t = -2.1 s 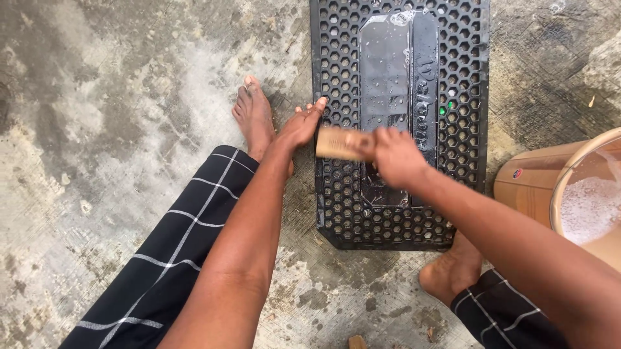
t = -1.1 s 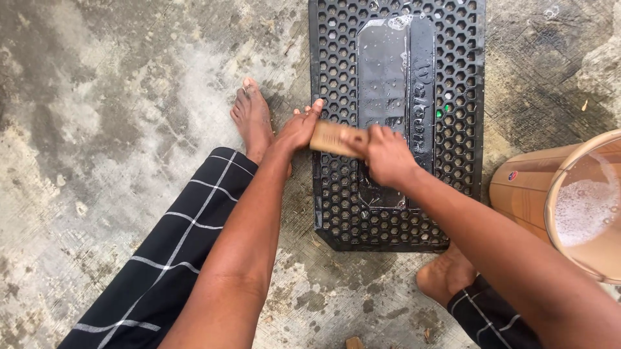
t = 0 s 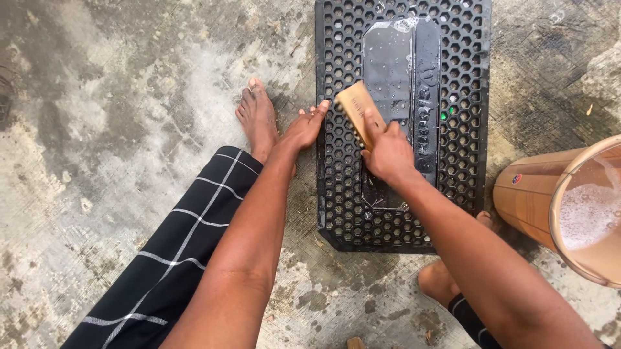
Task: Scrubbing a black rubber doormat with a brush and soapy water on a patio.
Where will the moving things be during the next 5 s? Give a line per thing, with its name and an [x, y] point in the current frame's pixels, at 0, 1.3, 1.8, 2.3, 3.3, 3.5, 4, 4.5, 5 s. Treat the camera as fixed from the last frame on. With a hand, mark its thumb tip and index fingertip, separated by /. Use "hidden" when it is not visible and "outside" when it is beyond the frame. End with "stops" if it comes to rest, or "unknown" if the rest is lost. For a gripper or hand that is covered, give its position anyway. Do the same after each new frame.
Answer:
wooden scrub brush: [365, 116] [351, 203] [367, 127] [382, 181] [428, 188] [425, 204] [445, 123] [428, 198] [421, 200]
left hand: [323, 103]/[312, 110] [328, 106]/[320, 106] [326, 104]/[316, 107] [341, 132]/[323, 106] [344, 159]/[324, 127] [362, 195]/[328, 168] [364, 204]/[332, 174] [452, 195]/[444, 180] outside
right hand: [368, 153]/[361, 119] [377, 215]/[353, 188] [383, 153]/[372, 121] [379, 216]/[393, 174] [410, 216]/[448, 184] [407, 234]/[444, 204] [432, 160]/[472, 118] [477, 211]/[495, 203] outside

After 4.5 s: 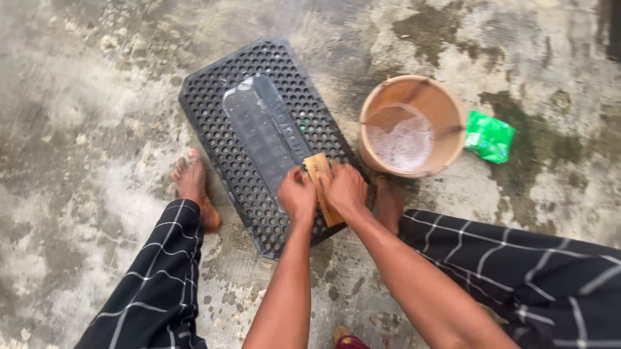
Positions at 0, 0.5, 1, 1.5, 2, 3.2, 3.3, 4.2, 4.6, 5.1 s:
left hand: [306, 175]/[299, 169] [401, 98]/[410, 106] [377, 114]/[385, 122] [390, 97]/[412, 94] [320, 128]/[339, 128] [376, 114]/[382, 116] [372, 114]/[378, 117] [363, 132]/[383, 135] [350, 185]/[364, 197] [305, 228]/[289, 220]
right hand: [321, 176]/[332, 166] [434, 107]/[414, 108] [419, 121]/[410, 117] [444, 100]/[435, 95] [365, 131]/[347, 127] [415, 125]/[402, 121] [413, 125]/[400, 121] [398, 141]/[381, 137] [368, 183]/[370, 191] [329, 225]/[347, 197]

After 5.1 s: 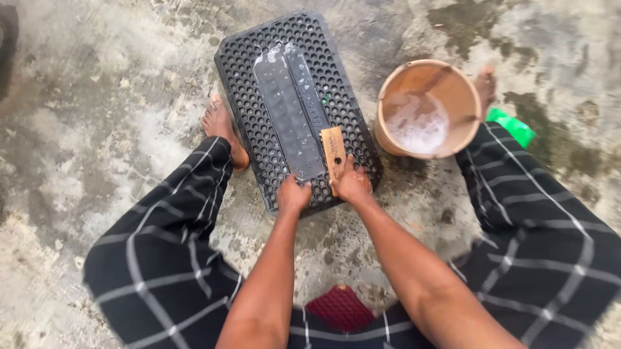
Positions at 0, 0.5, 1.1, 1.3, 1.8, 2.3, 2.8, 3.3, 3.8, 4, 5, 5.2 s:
wooden scrub brush: [336, 158] [363, 146] [371, 164] [366, 171] [340, 164] [339, 163] [339, 158] [345, 141] [342, 138] [335, 139] [375, 170] [336, 201]
tan plastic bucket: [427, 110] [427, 110] [427, 110] [427, 110] [421, 95] [420, 92] [422, 92] [457, 52] [469, 40] [472, 40] [460, 53] [460, 53]
left hand: [309, 184]/[295, 176] [304, 198]/[283, 171] [302, 199]/[280, 174] [304, 193]/[281, 171] [392, 120]/[366, 114] [394, 116]/[383, 107] [396, 117]/[395, 107] [435, 66]/[429, 53] [449, 47]/[442, 34] [453, 44]/[427, 36] [298, 199]/[282, 173] [299, 197]/[281, 173]
right hand: [332, 183]/[351, 160] [347, 160]/[359, 131] [352, 176]/[375, 152] [345, 183]/[371, 159] [336, 190]/[351, 166] [338, 182]/[346, 173] [342, 170]/[351, 148] [361, 147]/[368, 136] [367, 151]/[374, 130] [361, 163]/[367, 138] [352, 176]/[385, 159] [322, 210]/[348, 185]

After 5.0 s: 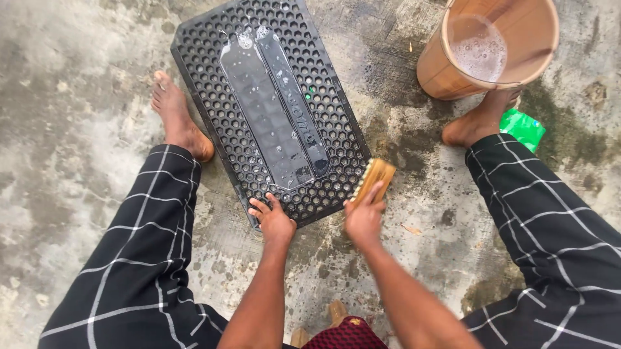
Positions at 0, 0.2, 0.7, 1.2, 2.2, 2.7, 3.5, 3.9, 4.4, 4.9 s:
wooden scrub brush: [373, 186] [329, 222] [386, 177] [268, 235] [293, 187] [310, 157] [337, 129] [256, 182] [335, 108] [247, 181]
left hand: [287, 221]/[268, 193] [288, 219]/[267, 192] [285, 195]/[272, 200] [271, 171]/[263, 163] [266, 214]/[248, 191] [266, 213]/[244, 190] [278, 211]/[245, 189] [279, 212]/[254, 191] [287, 215]/[263, 185] [290, 223]/[273, 195]
right hand: [348, 200]/[386, 181] [314, 240]/[344, 211] [361, 191]/[396, 171] [280, 253]/[256, 228] [302, 208]/[291, 182] [296, 180]/[318, 151] [316, 151]/[344, 122] [274, 196]/[250, 178] [321, 134]/[339, 97] [268, 188]/[242, 179]

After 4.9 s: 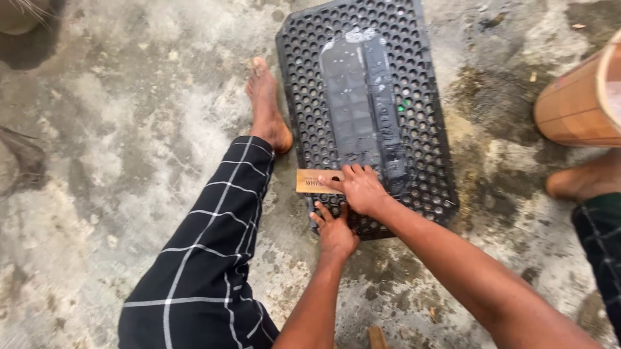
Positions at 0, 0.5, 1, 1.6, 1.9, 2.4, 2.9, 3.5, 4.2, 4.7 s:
wooden scrub brush: [327, 181] [441, 177] [329, 157] [442, 185] [432, 180] [347, 149] [438, 135] [324, 193] [455, 164] [344, 156]
right hand: [345, 194]/[321, 179] [417, 197]/[452, 170] [348, 162]/[327, 156] [416, 206]/[452, 178] [412, 205]/[442, 175] [351, 179]/[346, 143] [421, 164]/[445, 129] [342, 206]/[325, 185] [427, 180]/[469, 156] [362, 179]/[347, 158]

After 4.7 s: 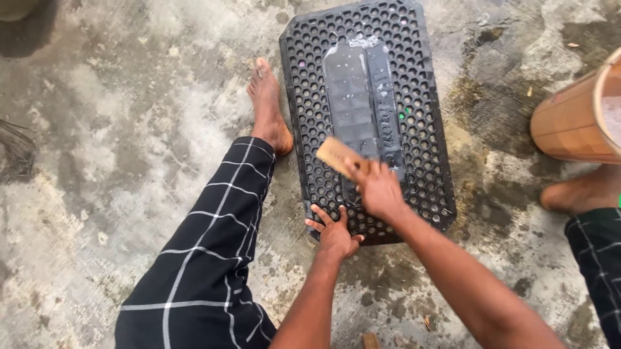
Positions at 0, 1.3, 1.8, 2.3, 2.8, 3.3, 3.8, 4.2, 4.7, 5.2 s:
wooden scrub brush: [344, 161] [383, 112] [396, 171] [359, 181] [373, 60] [359, 62] [343, 80] [343, 97] [345, 125] [371, 163]
right hand: [362, 184]/[348, 163] [364, 138]/[385, 109] [405, 205]/[393, 176] [357, 212]/[359, 180] [359, 93]/[374, 56] [352, 95]/[360, 58] [346, 116]/[343, 79] [338, 132]/[341, 95] [343, 159]/[346, 122] [375, 196]/[372, 162]

